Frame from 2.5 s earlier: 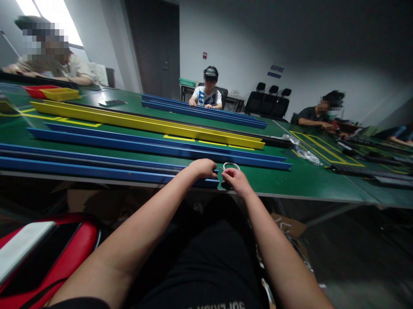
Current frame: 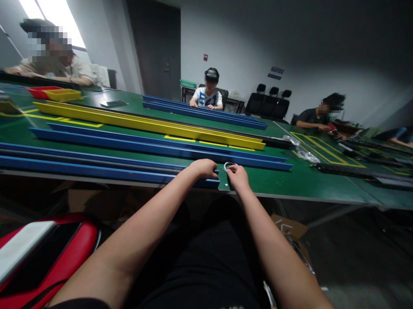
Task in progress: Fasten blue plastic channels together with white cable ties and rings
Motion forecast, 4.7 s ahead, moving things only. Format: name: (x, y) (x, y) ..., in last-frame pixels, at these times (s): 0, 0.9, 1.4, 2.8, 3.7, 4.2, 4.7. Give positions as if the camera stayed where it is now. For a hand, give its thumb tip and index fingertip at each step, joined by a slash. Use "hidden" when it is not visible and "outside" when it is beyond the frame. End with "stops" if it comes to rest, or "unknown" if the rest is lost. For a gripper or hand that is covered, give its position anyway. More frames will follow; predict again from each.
white ring: (230, 167) (222, 169) (220, 169) (223, 166) stops
left hand: (217, 177)/(213, 175) (216, 177)/(215, 174) (216, 177)/(215, 174) (216, 173)/(214, 170) (212, 171)/(208, 168) (216, 177)/(210, 167) (214, 182)/(212, 166)
right hand: (227, 170)/(228, 169) (223, 173)/(218, 165) (218, 176)/(217, 166) (221, 170)/(220, 164) stops

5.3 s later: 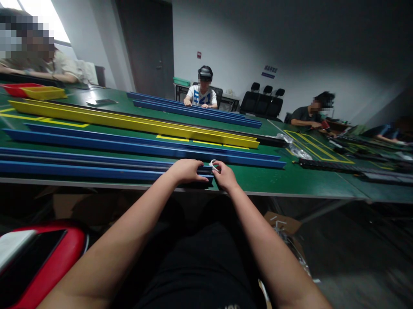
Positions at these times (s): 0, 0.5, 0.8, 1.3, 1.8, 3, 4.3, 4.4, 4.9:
long blue plastic channel: (96, 167) (99, 167) (105, 166) (108, 166) (119, 167) (127, 169) stops
white ring: (215, 165) (221, 162) (219, 163) (220, 164) (229, 162) (230, 155) (231, 160) stops
left hand: (208, 181)/(203, 167) (214, 178)/(209, 165) (211, 179)/(208, 163) (209, 178)/(199, 167) (222, 178)/(215, 165) (224, 176)/(211, 168) (183, 179)/(175, 177) stops
right hand: (213, 171)/(212, 165) (219, 164)/(219, 165) (220, 164)/(219, 164) (222, 165)/(221, 163) (232, 163)/(230, 163) (232, 158)/(230, 157) (227, 164)/(225, 163) stops

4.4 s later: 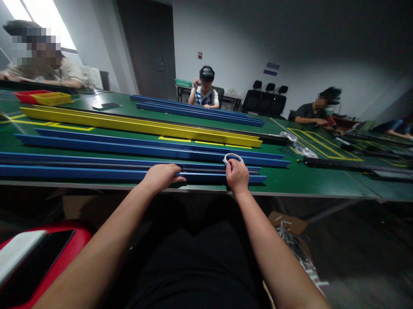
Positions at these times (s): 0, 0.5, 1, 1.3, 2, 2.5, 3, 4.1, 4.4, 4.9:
long blue plastic channel: (129, 169) (129, 169) (127, 170) (126, 170) (148, 172) (146, 173) (152, 173) (177, 174) (179, 174) (184, 175)
white ring: (234, 160) (233, 160) (224, 163) (220, 162) (225, 162) (225, 163) (220, 158) (231, 165) stops
left hand: (185, 179)/(177, 176) (185, 179)/(176, 177) (186, 179)/(185, 165) (186, 180)/(182, 163) (224, 183)/(222, 167) (191, 177)/(181, 164) (198, 177)/(185, 166) (222, 178)/(209, 170) (222, 178)/(209, 170) (204, 178)/(193, 165)
right hand: (228, 164)/(228, 163) (229, 164)/(228, 164) (223, 163)/(222, 164) (221, 162)/(222, 162) (227, 160)/(227, 163) (227, 158)/(227, 160) (226, 156)/(227, 156) (236, 187)/(234, 193) (236, 178)/(239, 182) (226, 167)/(223, 169)

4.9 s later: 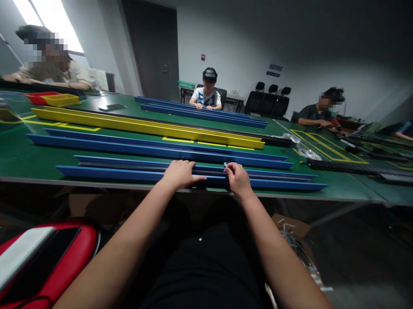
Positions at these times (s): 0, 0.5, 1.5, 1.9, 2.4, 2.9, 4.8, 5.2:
long blue plastic channel: (187, 176) (213, 179) (219, 180) (230, 181) (243, 182) (245, 182) (267, 183) (280, 180)
left hand: (207, 179)/(197, 166) (230, 182)/(216, 174) (203, 170)/(193, 172) (211, 168)/(204, 172) (217, 179)/(212, 165) (210, 187)/(202, 170) (202, 190)/(201, 175) (216, 197)/(212, 179)
right hand: (229, 169)/(226, 170) (234, 166)/(232, 165) (232, 169)/(232, 168) (241, 168)/(241, 163) (241, 177)/(241, 176) (249, 179)/(245, 189) (255, 179)/(250, 177) (272, 175)/(278, 176)

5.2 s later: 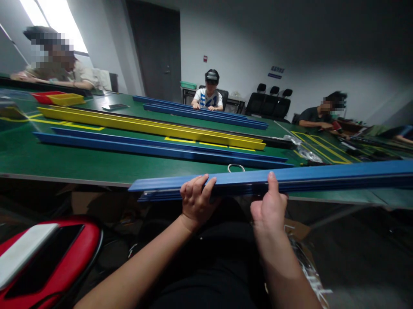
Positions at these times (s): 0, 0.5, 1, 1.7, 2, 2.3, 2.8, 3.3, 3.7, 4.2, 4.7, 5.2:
long blue plastic channel: (281, 180) (308, 158) (319, 108) (187, 118) (167, 146) (180, 166) (195, 175) (201, 179) (207, 180) (235, 179) (244, 180) (257, 184)
left hand: (218, 197)/(215, 179) (242, 224)/(235, 195) (257, 247)/(252, 206) (224, 202)/(234, 196) (207, 175)/(213, 149) (207, 183)/(208, 161) (215, 187)/(213, 167) (222, 189)/(215, 172) (209, 186)/(202, 171) (242, 188)/(230, 172) (220, 188)/(216, 168) (237, 188)/(224, 175)
right hand: (274, 176)/(279, 176) (302, 155)/(325, 151) (286, 133)/(317, 112) (233, 176)/(242, 153) (235, 188)/(234, 163) (239, 191)/(235, 169) (243, 189)/(240, 169) (242, 189)/(240, 172) (234, 185)/(234, 172) (259, 174)/(258, 175) (267, 180)/(265, 175) (253, 171)/(252, 173)

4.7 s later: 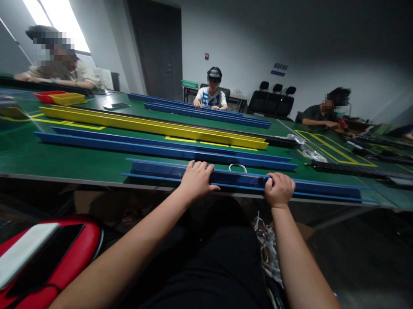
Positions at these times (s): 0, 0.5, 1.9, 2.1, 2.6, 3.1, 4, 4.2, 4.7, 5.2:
long blue plastic channel: (245, 181) (259, 184) (281, 185) (283, 186) (283, 185) (284, 186) (289, 186) (295, 187) stops
left hand: (221, 189)/(216, 168) (238, 189)/(225, 175) (202, 178)/(201, 168) (191, 177)/(190, 165) (186, 182)/(188, 174) (188, 183)/(188, 174) (193, 183)/(192, 174) (200, 184)/(199, 174) stops
right hand: (269, 180)/(267, 176) (254, 172)/(253, 173) (242, 169)/(243, 176) (243, 168)/(244, 176) (244, 170)/(245, 176) (244, 170)/(245, 176) (249, 170)/(250, 177) (255, 170)/(256, 177) (245, 175)/(245, 171) (246, 177)/(245, 172)

